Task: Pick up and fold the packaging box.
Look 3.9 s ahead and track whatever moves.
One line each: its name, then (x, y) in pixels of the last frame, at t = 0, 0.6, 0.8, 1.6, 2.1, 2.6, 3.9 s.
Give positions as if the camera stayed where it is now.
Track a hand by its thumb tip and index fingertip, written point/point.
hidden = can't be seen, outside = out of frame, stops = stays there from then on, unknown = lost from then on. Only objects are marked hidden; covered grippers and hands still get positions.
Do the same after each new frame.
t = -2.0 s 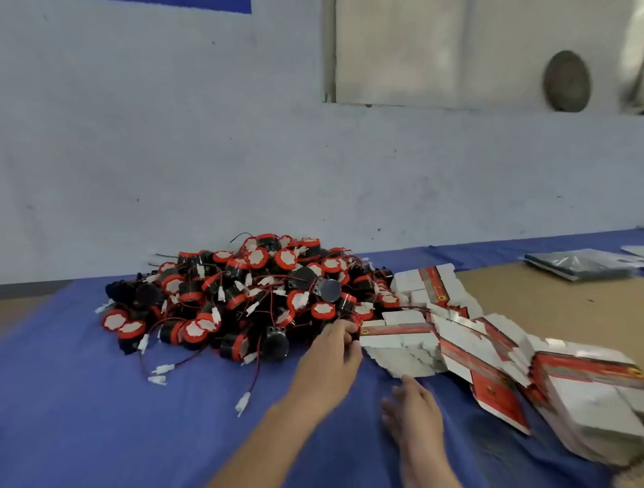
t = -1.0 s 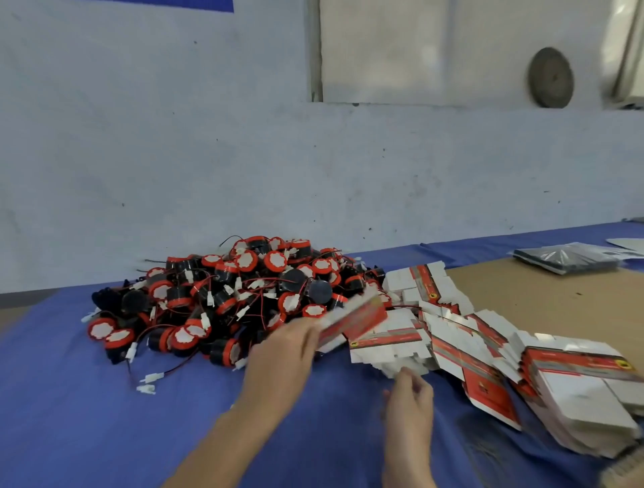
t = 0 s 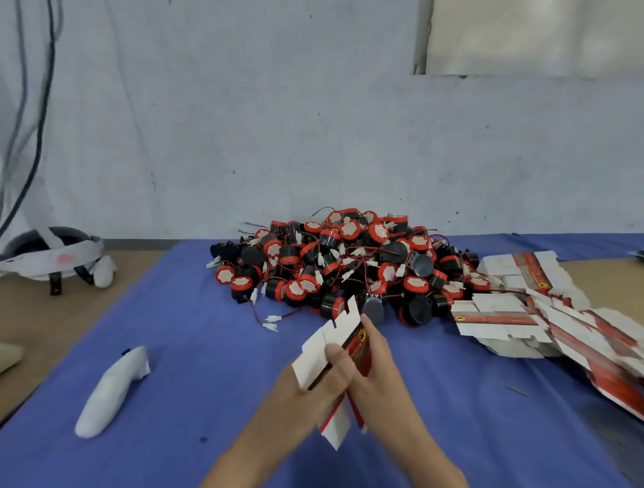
red and white packaging box: (337, 364) (338, 374) (329, 377) (320, 384) (325, 389) (320, 376) (337, 388)
left hand: (352, 359)/(358, 340) (385, 379)/(338, 304) (352, 354)/(302, 295) (282, 341)/(295, 299) (292, 336)/(313, 309) (311, 335)/(311, 312) (329, 353)/(326, 320)
right hand: (334, 348)/(349, 305) (357, 354)/(351, 313) (359, 360)/(340, 321) (307, 386)/(310, 352) (311, 386)/(315, 369) (321, 346)/(307, 340) (344, 369)/(333, 351)

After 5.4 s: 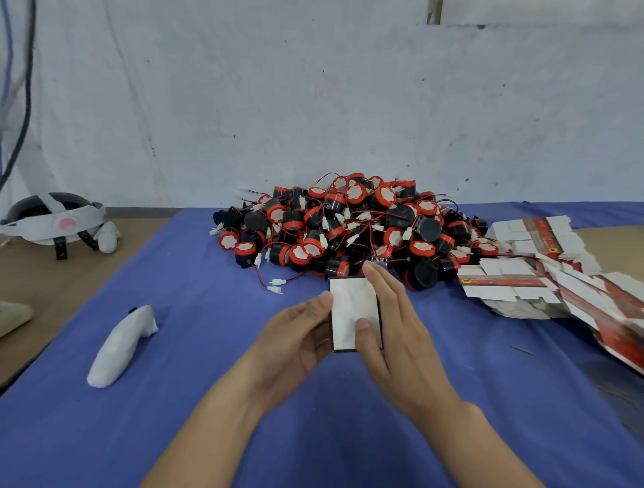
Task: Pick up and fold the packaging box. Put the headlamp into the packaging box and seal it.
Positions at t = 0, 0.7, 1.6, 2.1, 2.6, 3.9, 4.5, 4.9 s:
red and white packaging box: (354, 315) (371, 328) (418, 310) (410, 310) (416, 304) (416, 304) (416, 304) (393, 309)
red and black headlamp: (378, 267) (378, 267) (386, 263) (346, 196) (385, 282) (387, 286) (338, 278) (336, 286)
left hand: (331, 295)/(355, 297) (360, 324)/(378, 308) (384, 264)/(378, 259) (334, 187)/(342, 180) (391, 296)/(407, 253) (374, 298)/(381, 291) (329, 269)/(337, 283) (325, 278)/(325, 278)
right hand: (361, 317)/(364, 261) (374, 349)/(381, 315) (417, 319)/(449, 285) (413, 309)/(449, 272) (380, 274)/(371, 255) (411, 277)/(405, 258) (430, 271)/(455, 256) (378, 321)/(400, 308)

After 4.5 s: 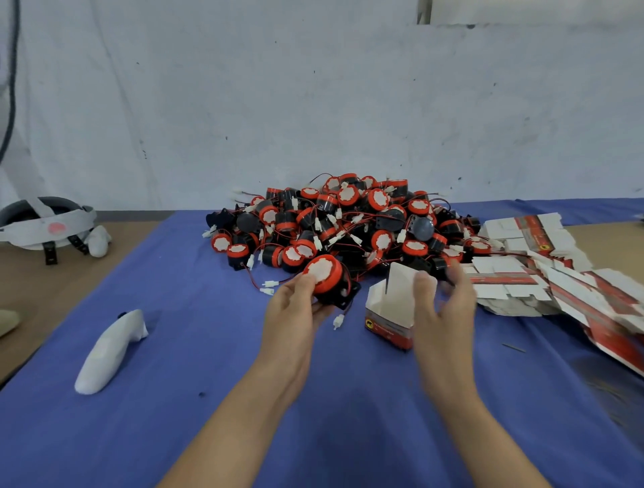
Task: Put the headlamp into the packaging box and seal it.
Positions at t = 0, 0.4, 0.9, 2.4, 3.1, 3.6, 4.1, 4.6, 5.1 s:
red and white packaging box: (394, 312) (384, 309) (350, 313) (340, 346) (339, 345) (342, 347) (342, 351) (341, 356) (341, 358)
red and black headlamp: (328, 279) (327, 287) (335, 300) (336, 343) (336, 344) (341, 346) hidden hidden hidden
left hand: (319, 270)/(328, 284) (316, 280)/(316, 279) (322, 292)/(323, 285) (303, 341)/(310, 329) (322, 343)/(312, 347) (311, 319)/(316, 313) (327, 333)/(330, 322) (320, 332)/(333, 334) (341, 369)/(344, 341)
right hand: (420, 271)/(446, 255) (369, 322)/(392, 308) (327, 334)/(345, 298) (357, 329)/(353, 333) (354, 327)/(354, 334) (369, 310)/(344, 307) (354, 333)/(348, 320) (363, 342)/(346, 334) (355, 359)/(339, 341)

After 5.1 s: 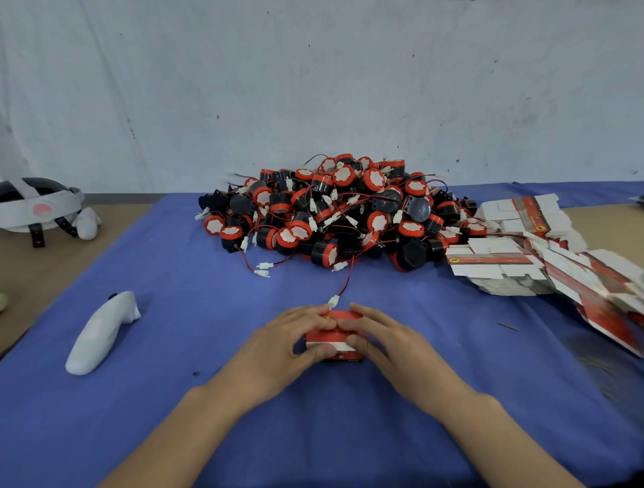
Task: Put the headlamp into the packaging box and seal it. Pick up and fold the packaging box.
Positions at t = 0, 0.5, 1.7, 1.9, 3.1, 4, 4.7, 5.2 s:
red and white packaging box: (335, 337) (334, 339) (336, 332) (350, 308) (597, 373) hidden hidden hidden
red and white packaging box: (491, 259) (491, 259) (491, 259) (491, 259) (491, 259) (491, 259) (490, 263) (420, 264)
left hand: (335, 347)/(338, 321) (327, 320)/(341, 307) (319, 326)/(328, 321) (333, 278)/(346, 283) (572, 336)/(570, 330) (370, 252)/(385, 256) (320, 291)/(324, 286) (391, 284)/(371, 243)
right hand: (349, 338)/(334, 320) (351, 327)/(333, 309) (351, 324)/(346, 322) (364, 282)/(349, 286) outside/(616, 311) (466, 296)/(464, 272) (466, 289)/(465, 266) (467, 222)/(453, 227)

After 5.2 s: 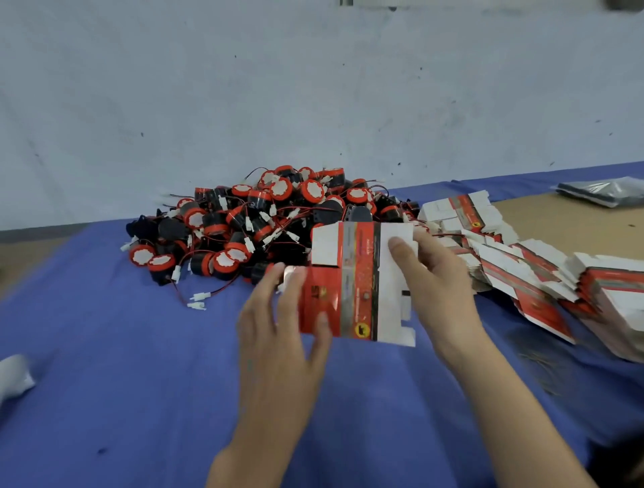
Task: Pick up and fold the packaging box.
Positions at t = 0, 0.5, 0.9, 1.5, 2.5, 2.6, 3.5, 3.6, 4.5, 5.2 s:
red and white packaging box: (354, 282) (336, 323) (322, 328) (320, 342) (291, 308) (304, 309) (283, 312) (287, 313) (282, 345) (288, 341)
left hand: (322, 310)/(297, 267) (344, 361)/(316, 282) (308, 359)/(287, 285) (349, 380)/(315, 289) (329, 337)/(270, 266) (325, 341)/(275, 256) (283, 292)/(287, 275) (300, 315)/(276, 267) (270, 322)/(282, 288) (277, 312)/(285, 279)
right hand: (394, 233)/(380, 240) (352, 289)/(338, 262) (349, 305)/(337, 273) (333, 318)/(327, 290) (301, 296)/(292, 270) (320, 270)/(301, 274) (351, 270)/(338, 260) (351, 268)/(333, 253) (288, 316)/(278, 301) (289, 317)/(282, 321)

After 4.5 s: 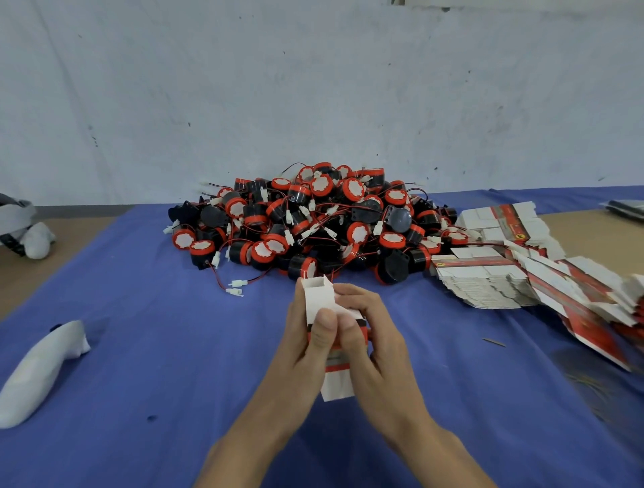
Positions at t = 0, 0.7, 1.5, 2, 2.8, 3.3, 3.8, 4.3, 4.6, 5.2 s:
red and white packaging box: (335, 337) (344, 334) (345, 346) (353, 337) (346, 339) (352, 322) (330, 330) (378, 324) stops
red and black headlamp: (302, 267) (302, 267) (302, 267) (302, 267) (302, 267) (302, 267) (302, 267) (302, 267) (306, 265) (274, 223)
left hand: (329, 313)/(329, 282) (335, 304)/(336, 274) (336, 324)/(340, 312) (309, 287)/(345, 277) (349, 322)/(346, 303) (324, 297)/(353, 295) (332, 360)/(364, 337) (310, 289)/(312, 269) (315, 264)/(291, 254) (278, 217)/(256, 205)
right hand: (344, 310)/(330, 294) (345, 310)/(335, 314) (348, 326)/(333, 295) (364, 328)/(349, 298) (332, 340)/(343, 278) (356, 324)/(351, 269) (358, 346)/(343, 307) (403, 334)/(393, 303) (441, 296)/(429, 264) (456, 269)/(457, 244)

